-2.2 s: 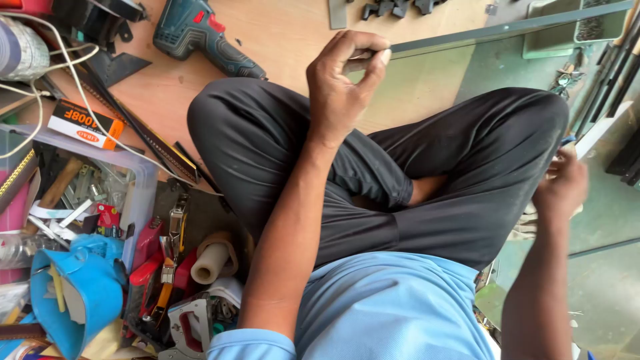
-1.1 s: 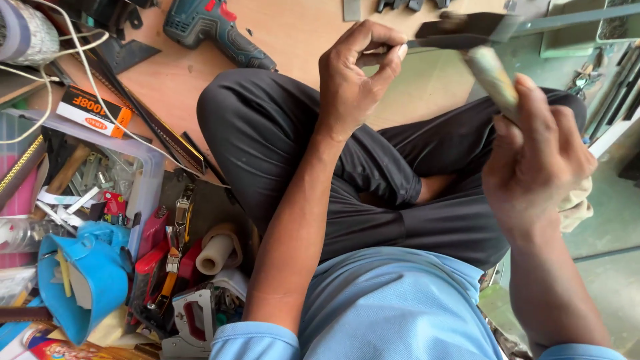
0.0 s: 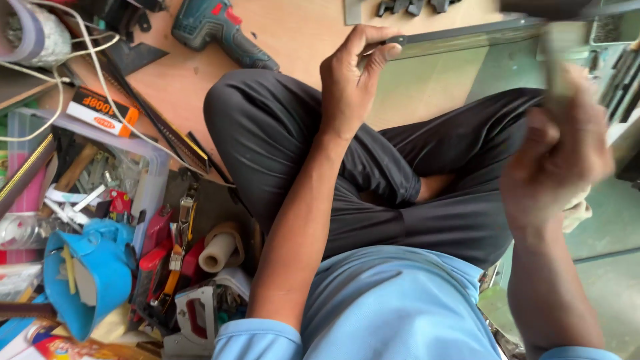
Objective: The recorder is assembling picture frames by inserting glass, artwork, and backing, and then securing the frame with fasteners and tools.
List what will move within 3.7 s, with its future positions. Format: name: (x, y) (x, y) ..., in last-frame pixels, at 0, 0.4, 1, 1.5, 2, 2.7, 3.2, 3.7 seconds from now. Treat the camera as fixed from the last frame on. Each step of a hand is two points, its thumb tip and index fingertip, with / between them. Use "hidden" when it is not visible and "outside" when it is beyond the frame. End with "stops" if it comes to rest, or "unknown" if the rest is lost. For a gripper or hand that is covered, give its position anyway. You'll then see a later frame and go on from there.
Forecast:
black picture frame: (490, 36) (528, 39) (401, 53) (342, 53) (368, 59) (337, 40) (333, 38) (341, 39)
wooden-handled hammer: (560, 62) (584, 141) hidden hidden hidden hidden hidden hidden
left hand: (399, 49)/(392, 39) (424, 59)/(416, 43) (335, 35)/(343, 23) (478, 89)/(448, 58) (471, 63)/(505, 30) (464, 68)/(431, 39) (455, 70)/(433, 39) (468, 82)/(452, 27)
right hand: (529, 120)/(543, 90) (561, 182)/(577, 170) (606, 136)/(606, 120) (491, 24)/outside (501, 13)/(497, 3) (460, 63)/(466, 48) (455, 58)/(454, 38) (585, 22)/outside

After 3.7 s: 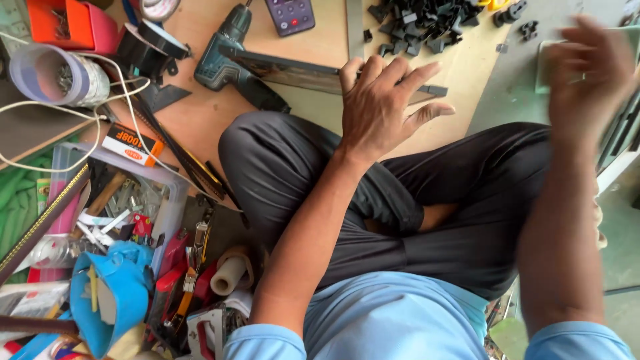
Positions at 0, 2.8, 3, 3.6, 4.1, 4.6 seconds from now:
black picture frame: (330, 77) (323, 86) stops
black plastic corner piece: (437, 91) (435, 104) (434, 104) (427, 107) (422, 105) (432, 104)
left hand: (448, 114)/(431, 65) (446, 109)/(429, 86) (443, 109)/(426, 92) (439, 112)/(419, 94) (436, 111)/(420, 95) (442, 110)/(423, 98)

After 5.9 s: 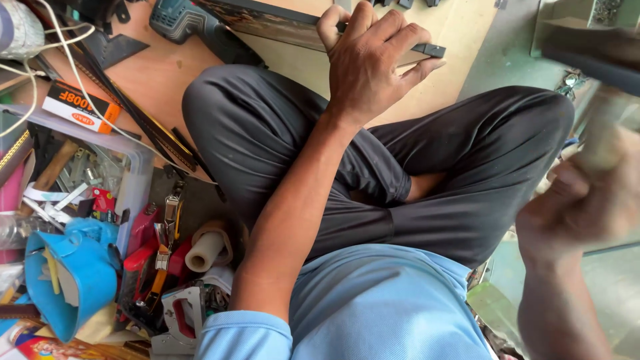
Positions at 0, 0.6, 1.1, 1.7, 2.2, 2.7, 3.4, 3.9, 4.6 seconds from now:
black picture frame: (300, 26) (311, 28) (302, 23) (488, 40) (498, 46) (541, 57) (428, 73) (408, 79) (410, 90)
wooden-handled hammer: (605, 105) outside (599, 115) hidden hidden hidden hidden hidden hidden
black plastic corner piece: (434, 50) (442, 48) (434, 36) (384, 38) hidden hidden (395, 72) (394, 80) (398, 90)
left hand: (444, 62)/(424, 41) (452, 53)/(434, 34) (432, 41)/(430, 25) (393, 50)/(385, 26) (395, 67)/(420, 51) (404, 77)/(401, 62) (399, 81)/(406, 51) (411, 82)/(412, 60) (422, 94)/(418, 84)
right hand: (533, 141)/(532, 123) (611, 137)/(629, 113) (590, 146)/(596, 134) (632, 11)/(623, 8) outside (375, 16)/outside (457, 55)/(463, 71) (422, 73)/(439, 79) (420, 85)/(439, 84)

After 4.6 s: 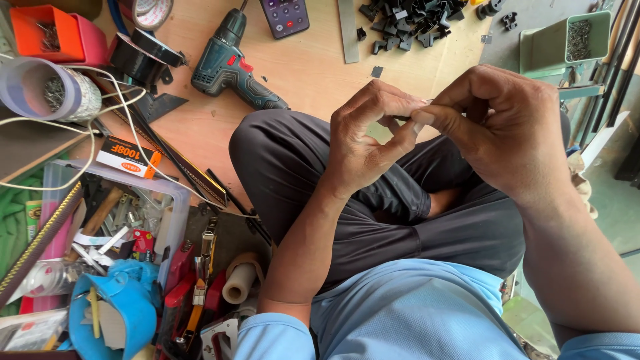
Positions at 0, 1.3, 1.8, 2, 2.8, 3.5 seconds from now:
black picture frame: (412, 119) (496, 89) (475, 97) (486, 99) (493, 102) (321, 88)
wooden-handled hammer: hidden hidden (588, 99) (572, 95) hidden hidden
black plastic corner piece: (402, 119) (405, 94) (408, 99) (409, 101) (405, 102) (266, 70)
left hand: (422, 121)/(419, 113) (404, 94)/(408, 94) (407, 99)/(408, 100) (407, 102)/(407, 103) (405, 108)/(401, 97) (442, 118)/(428, 91)
right hand: (422, 114)/(438, 112) (619, 166)/(597, 174) (561, 150)/(555, 118) (574, 149)/(560, 138) unknown

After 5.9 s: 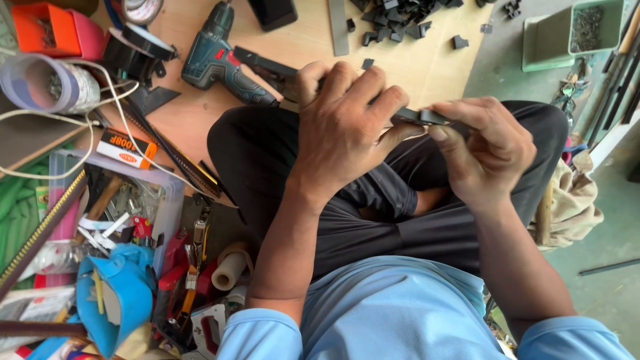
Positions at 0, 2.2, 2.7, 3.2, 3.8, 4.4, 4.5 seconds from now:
black picture frame: (295, 80) (350, 74) (328, 84) (332, 86) (333, 85) (328, 86) (327, 85)
black plastic corner piece: (244, 55) (273, 64) (258, 70) (258, 68) (262, 68) (257, 72) (256, 71)
black plastic corner piece: (431, 117) (461, 98) (438, 105) (435, 107) (428, 107) (438, 109) (437, 108)
left hand: (423, 127)/(398, 99) (427, 93)/(458, 81) (441, 118)/(426, 86) (441, 119)/(419, 87) (433, 115)/(417, 89) (439, 116)/(419, 93) (439, 115)/(419, 93)

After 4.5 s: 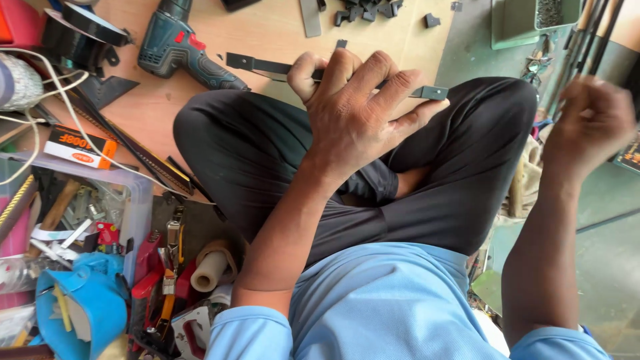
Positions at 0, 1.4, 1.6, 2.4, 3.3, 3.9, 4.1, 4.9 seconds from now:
black picture frame: (318, 74) (316, 83) (316, 80) (461, 53) (418, 19) (420, 14) (420, 14) (437, 11)
wooden-handled hammer: (517, 187) (512, 117) (519, 144) (530, 185) stops
black plastic corner piece: (434, 93) (425, 103) (432, 101) (341, 75) (348, 38) (348, 39) (348, 42) (349, 48)
left hand: (435, 100)/(416, 78) (432, 110)/(406, 89) (430, 111)/(411, 86) (350, 79)/(340, 65) (359, 43)/(349, 24) (356, 46)/(351, 23) (356, 49)/(350, 27) (354, 52)/(347, 32)
right hand: (568, 97)/(566, 96) (563, 153)/(570, 132) (633, 136)/(622, 140) (606, 56)/(595, 48) (591, 6)/outside outside outside outside

